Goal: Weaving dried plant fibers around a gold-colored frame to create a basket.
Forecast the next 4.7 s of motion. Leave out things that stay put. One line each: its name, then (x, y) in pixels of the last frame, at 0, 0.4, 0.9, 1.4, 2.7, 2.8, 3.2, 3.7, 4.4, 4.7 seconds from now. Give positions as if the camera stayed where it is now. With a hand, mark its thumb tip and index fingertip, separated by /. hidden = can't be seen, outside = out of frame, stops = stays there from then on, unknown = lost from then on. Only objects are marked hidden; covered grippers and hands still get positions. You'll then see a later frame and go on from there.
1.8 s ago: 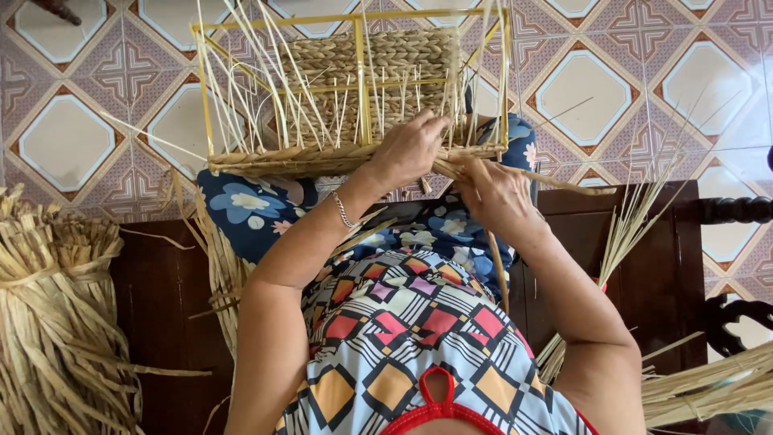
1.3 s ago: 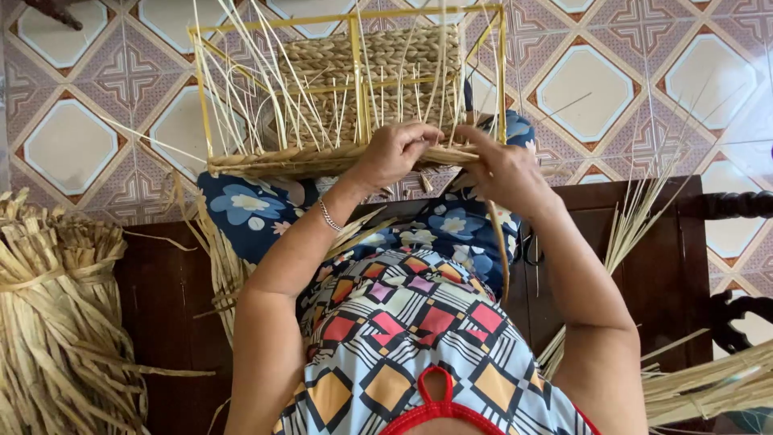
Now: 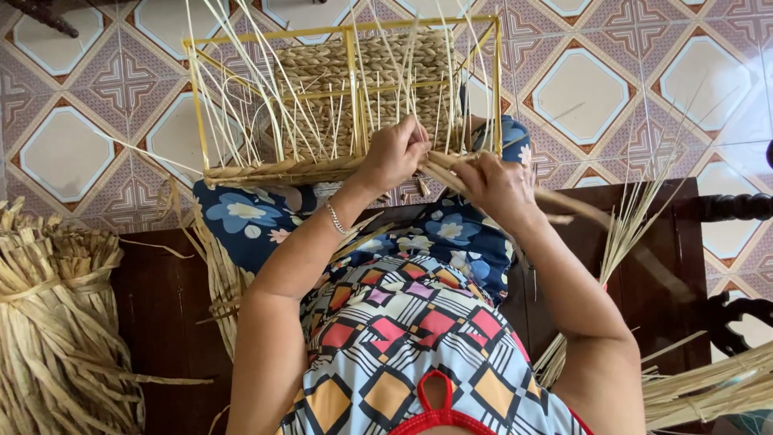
gold wire basket frame with partial weaving: (348, 106) (344, 97) (344, 100) (344, 102) (339, 103) (339, 100) (334, 100) (333, 98) (331, 101) (332, 107)
long thick brown fiber strand: hidden hidden hidden hidden (479, 171) (606, 230) (634, 177) (619, 158) (608, 150) (606, 195)
left hand: (428, 141)/(422, 139) (421, 128)/(425, 126) (432, 172)/(449, 142) (447, 155)/(441, 146) (441, 140)/(450, 138) (441, 142)/(452, 144) (457, 178)/(450, 159) (446, 156)/(447, 151) (453, 133)/(455, 98) (456, 149)/(467, 142)
right hand: (460, 166)/(483, 172) (449, 183)/(464, 161) (471, 154)/(467, 150) (484, 152)/(486, 159) (474, 190)/(482, 183) (483, 187)/(493, 189) (497, 149)/(501, 149) (463, 147)/(487, 142) (459, 188)/(483, 165) (494, 178)/(495, 168)

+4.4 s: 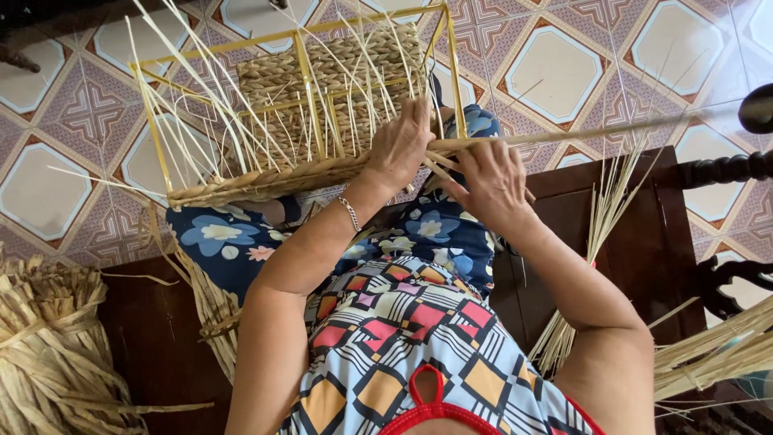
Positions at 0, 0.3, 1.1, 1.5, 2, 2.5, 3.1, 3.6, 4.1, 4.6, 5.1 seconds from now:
gold wire basket frame with partial weaving: (302, 111) (303, 116) (303, 111) (298, 109) (294, 108) (296, 110) (295, 114) (293, 108) (311, 117) (270, 93) (333, 63)
long thick brown fiber strand: (580, 133) (584, 178) (537, 194) (617, 236) (593, 211) (491, 80) (434, 47) (478, 81) (534, 158) (514, 85) outside
left hand: (429, 130)/(426, 95) (432, 146)/(443, 138) (448, 155)/(444, 141) (443, 145)/(435, 143) (444, 134)/(442, 120) (454, 144)/(450, 133) (468, 173)/(443, 140) (447, 144)/(447, 144) (463, 152)/(450, 156) (435, 86)/(419, 106) (324, 58)/(311, 96)
right hand: (439, 185)/(460, 159) (472, 171)/(473, 161) (472, 140)/(474, 138) (465, 146)/(483, 148) (469, 187)/(489, 165) (481, 113)/(483, 111) (457, 102)/(445, 108) (496, 135)/(493, 132) (568, 155)/(563, 150) (512, 142)/(505, 131) (506, 54)/(485, 50)

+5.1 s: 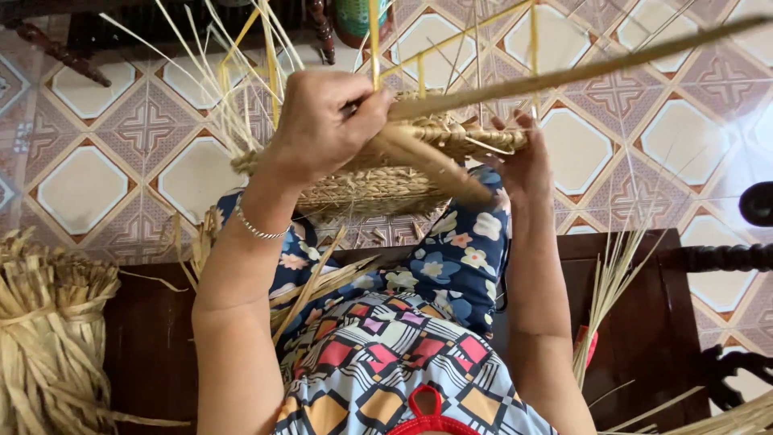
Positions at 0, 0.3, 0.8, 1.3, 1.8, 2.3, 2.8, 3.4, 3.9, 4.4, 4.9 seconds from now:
gold wire basket frame with partial weaving: (386, 103) (430, 95) (418, 92) (416, 99) (409, 96) (418, 86) (421, 93) (430, 106) (419, 116) (414, 112) (403, 93)
long thick brown fiber strand: (568, 76) (517, 210) (428, 135) (415, 284) (405, 273) (446, 249) (452, 252) (475, 254) (438, 277) (424, 282) (390, 290)
long tan dried fiber strand: hidden hidden (300, 292) (300, 292) (300, 292) (300, 292) (300, 292) (300, 292) (329, 290) (496, 240) (342, 269)
left hand: (390, 97)/(369, 126) (341, 145)/(336, 140) (309, 160)/(313, 146) (334, 154)/(341, 160) (352, 168)/(342, 164) (346, 145)/(336, 127) (363, 154)/(354, 140) (368, 141)/(358, 138) (358, 146)/(354, 147) (343, 153)/(340, 151) (337, 163)/(328, 158)
right hand: (534, 119)/(515, 113) (539, 128)/(550, 103) (517, 140)/(539, 120) (456, 188)/(452, 182) (365, 160)/(356, 129) (366, 161)/(357, 154) (375, 149)/(375, 131) (394, 187)/(394, 180) (395, 219)/(397, 222) (640, 162)/(676, 132) (369, 156)/(368, 150)

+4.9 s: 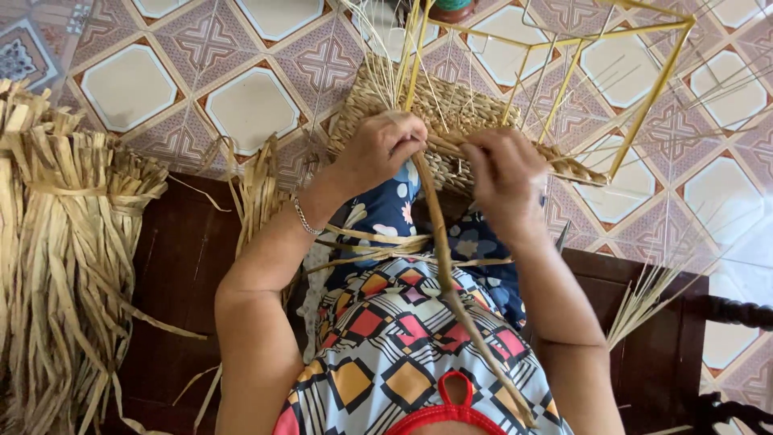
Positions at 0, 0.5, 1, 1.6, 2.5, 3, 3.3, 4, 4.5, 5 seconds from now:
gold wire basket frame with partial weaving: (525, 91) (533, 99) (539, 98) (533, 103) (538, 109) (538, 106) (533, 103) stops
long thick brown fiber strand: (446, 284) (405, 298) (460, 290) (420, 311) (550, 294) (539, 181) (565, 227) (577, 271) (574, 236) (504, 192)
long tan dried fiber strand: (477, 261) (526, 200) (520, 233) (515, 232) (513, 243) (513, 239) (522, 237) (521, 237) (519, 240) (493, 227)
left hand: (424, 143)/(418, 137) (425, 152)/(419, 150) (440, 128)/(444, 99) (439, 152)/(450, 154) (463, 158)/(459, 154) (450, 177)/(450, 166) (461, 168)/(446, 161) (460, 173)/(445, 166) (454, 161)/(452, 154) (457, 148)/(451, 145)
right hand: (468, 146)/(472, 140) (434, 143)/(451, 149) (452, 186)/(455, 180) (489, 142)/(494, 146) (483, 192)/(485, 168) (499, 167)/(506, 159) (511, 153)/(504, 166) (510, 181)/(502, 167) (512, 160)/(504, 159) (496, 190)/(490, 186)

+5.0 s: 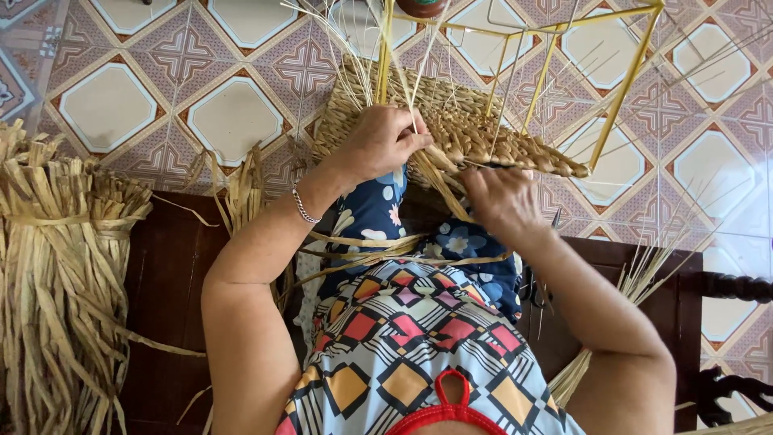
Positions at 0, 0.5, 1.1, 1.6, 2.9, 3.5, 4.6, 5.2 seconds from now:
gold wire basket frame with partial weaving: (501, 87) (501, 89) (499, 92) (503, 90) (501, 94) (503, 94) (481, 107) (455, 114)
long thick brown fiber strand: (483, 181) (531, 63) hidden hidden hidden hidden hidden hidden
long tan dried fiber strand: (469, 217) (459, 223) (467, 224) (472, 222) (611, 219) (541, 265) (528, 231) (444, 266)
left hand: (432, 141)/(426, 139) (435, 135)/(444, 137) (440, 148)/(434, 138) (448, 137)/(440, 96) (440, 154)/(468, 126) (464, 185)/(482, 126) (454, 143)/(448, 134) (301, 240)/(315, 222)
right hand: (475, 180)/(469, 176) (451, 184)/(456, 179) (451, 130)/(460, 131) (472, 139)/(477, 140) (480, 162)/(477, 154) (481, 155)/(484, 163) (446, 174)/(446, 152) (433, 160)/(433, 148)

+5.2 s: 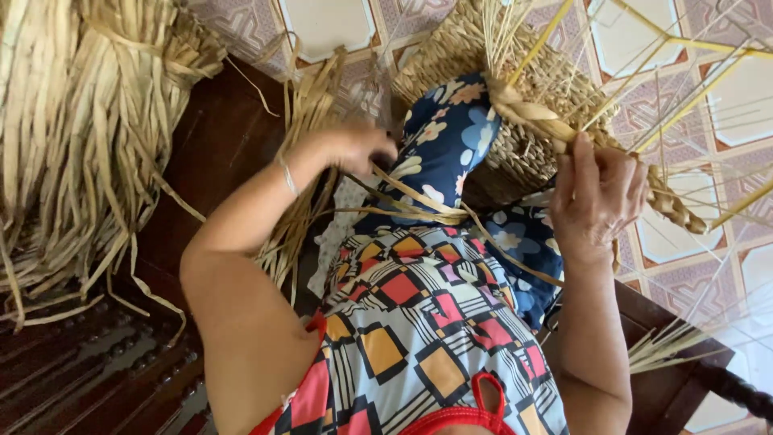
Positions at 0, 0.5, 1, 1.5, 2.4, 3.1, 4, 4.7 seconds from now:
gold wire basket frame with partial weaving: (628, 115) (668, 120) (690, 118) (705, 114) (698, 114) (700, 122) (687, 117) (701, 108)
long tan dried fiber strand: (519, 263) (532, 265) (542, 264) (552, 267) (553, 270) (556, 268) (736, 299) (770, 293)
pale dried fiber strand: (411, 193) (469, 147) (582, 150) (585, 193) (584, 191) (589, 188) (561, 234) (555, 225)
left hand: (369, 168)/(389, 156) (431, 138)/(444, 124) (576, 142)/(583, 140) (569, 188)/(575, 181) (576, 163)/(580, 156) (603, 145)/(597, 146) (598, 170)/(600, 171) (601, 158)/(601, 157)
right hand: (567, 153)/(579, 140) (551, 182)/(588, 140) (567, 173)/(601, 140) (583, 189)/(626, 156) (618, 179)/(626, 181) (594, 196)/(609, 196) (665, 230)/(655, 224) (659, 159)/(687, 155)

